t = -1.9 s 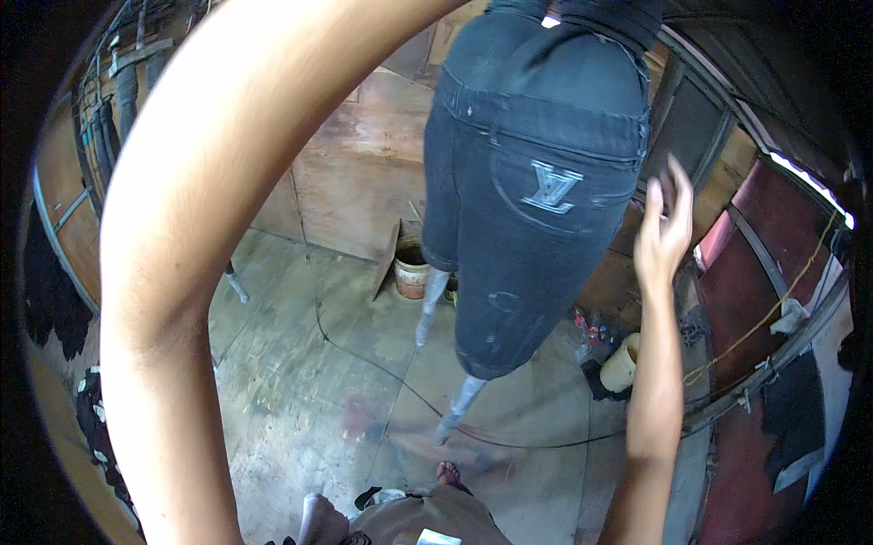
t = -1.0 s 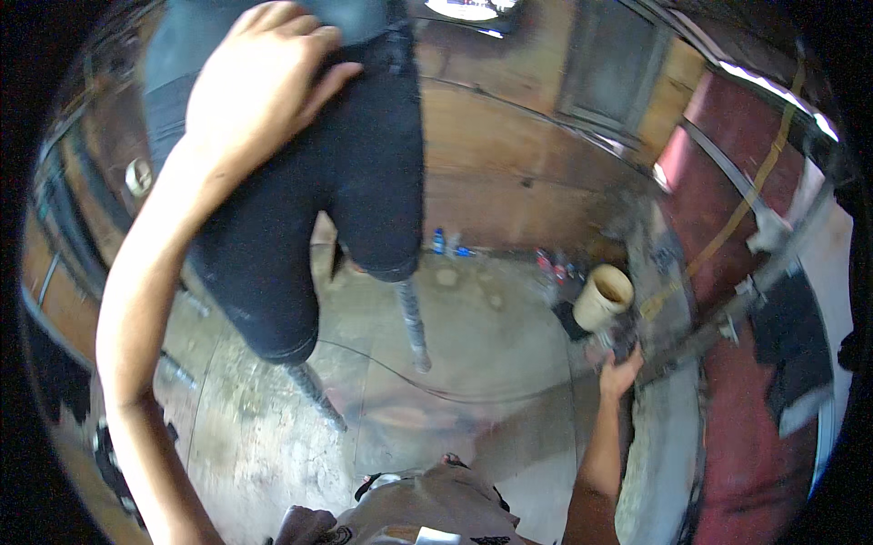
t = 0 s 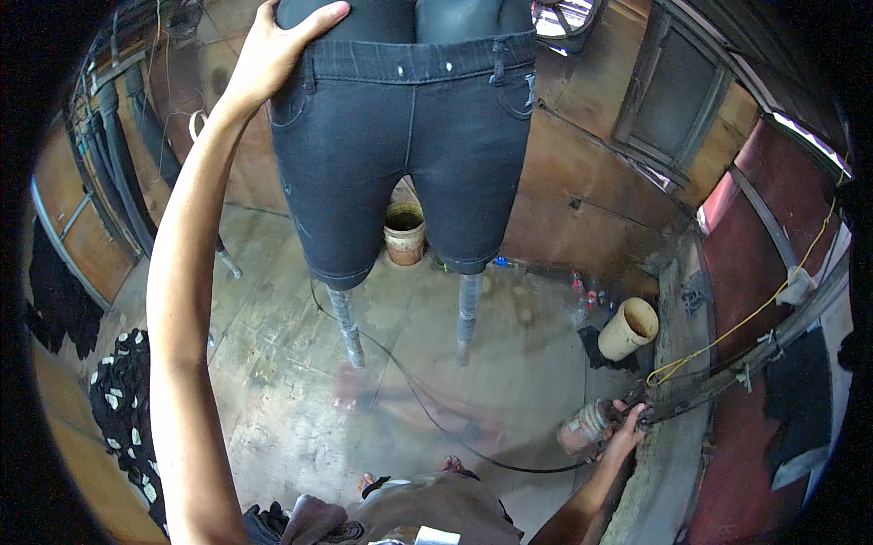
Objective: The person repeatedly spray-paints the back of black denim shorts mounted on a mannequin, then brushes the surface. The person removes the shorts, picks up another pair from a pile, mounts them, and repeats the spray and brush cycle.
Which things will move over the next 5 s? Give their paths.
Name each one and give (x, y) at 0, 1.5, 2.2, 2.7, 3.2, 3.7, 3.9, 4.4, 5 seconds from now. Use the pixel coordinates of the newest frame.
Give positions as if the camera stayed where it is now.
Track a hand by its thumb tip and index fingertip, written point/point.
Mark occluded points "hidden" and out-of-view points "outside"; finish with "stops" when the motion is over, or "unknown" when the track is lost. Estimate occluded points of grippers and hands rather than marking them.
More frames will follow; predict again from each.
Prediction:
black denim shorts with patterned pocket: (405, 150) (404, 146) (416, 148) (383, 160) (378, 136) (388, 155) (387, 144) (405, 138) (378, 129)
inflatable mannequin legs: (409, 23) (428, 5) (437, 3) outside outside outside outside outside outside
metal spray gun with canister: (596, 424) (538, 354) (425, 368) (372, 384) (413, 434) (491, 417) (530, 366) (527, 386) (483, 333)
left hand: (337, 10)/outside (351, 4)/outside (370, 5)/outside (404, 2)/outside (361, 10)/outside outside outside outside outside
right hand: (642, 402)/(633, 399) (565, 356)/(545, 350) (454, 384)/(436, 372) (369, 409)/(428, 334) (411, 412)/(420, 404) (499, 393)/(497, 388) (534, 371)/(542, 340) (544, 380)/(548, 343) (498, 325)/(508, 277)

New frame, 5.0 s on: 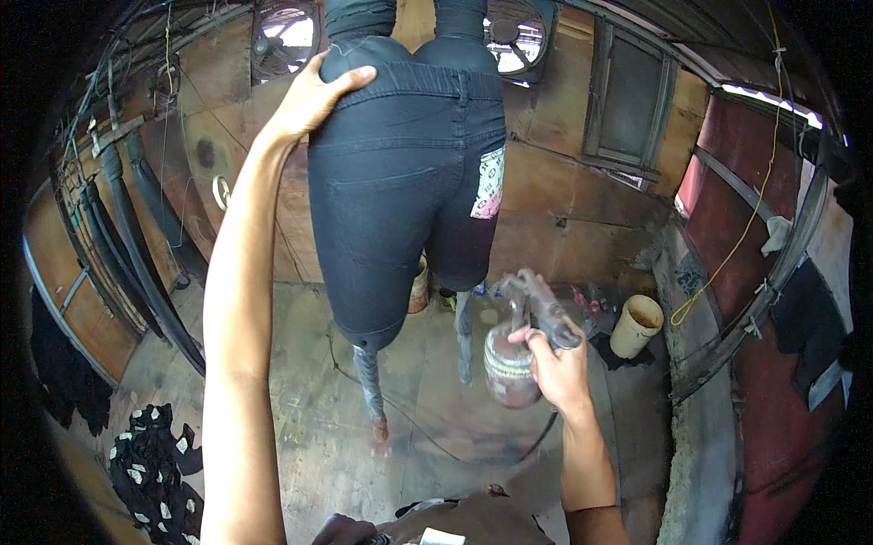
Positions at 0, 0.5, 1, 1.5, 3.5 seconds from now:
black denim shorts with patterned pocket: (405, 191) (418, 188) (414, 193) (424, 185) hidden
metal spray gun with canister: (522, 341) (498, 354) (479, 374) (453, 385) (643, 353)
left hand: (370, 74)/(328, 55) (397, 80)/(334, 55) (380, 75)/(336, 57) (343, 72)/(338, 75) unknown
right hand: (534, 332)/(533, 293) (510, 327)/(500, 301) (499, 383)/(493, 325) (469, 374)/(465, 314) (643, 353)/(667, 341)

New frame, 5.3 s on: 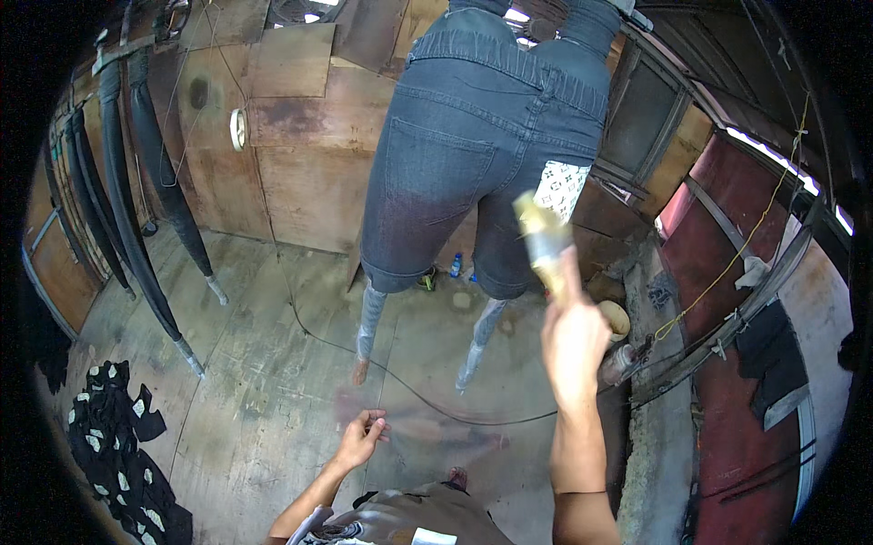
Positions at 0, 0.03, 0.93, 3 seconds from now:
black denim shorts with patterned pocket: (477, 166) (477, 166) (496, 170) (261, 338)
inflatable mannequin legs: (521, 38) (521, 38) (532, 38) (268, 427)
yellow paintbrush: (546, 241) (570, 234) (421, 285) hidden
left hand: (382, 418)/(383, 412) (382, 420)/(383, 413) (389, 304)/(370, 280) (315, 502)/(313, 499)
right hand: (542, 314)/(542, 275) (548, 311)/(550, 272) (443, 339)/(444, 281) (252, 346)/(255, 282)

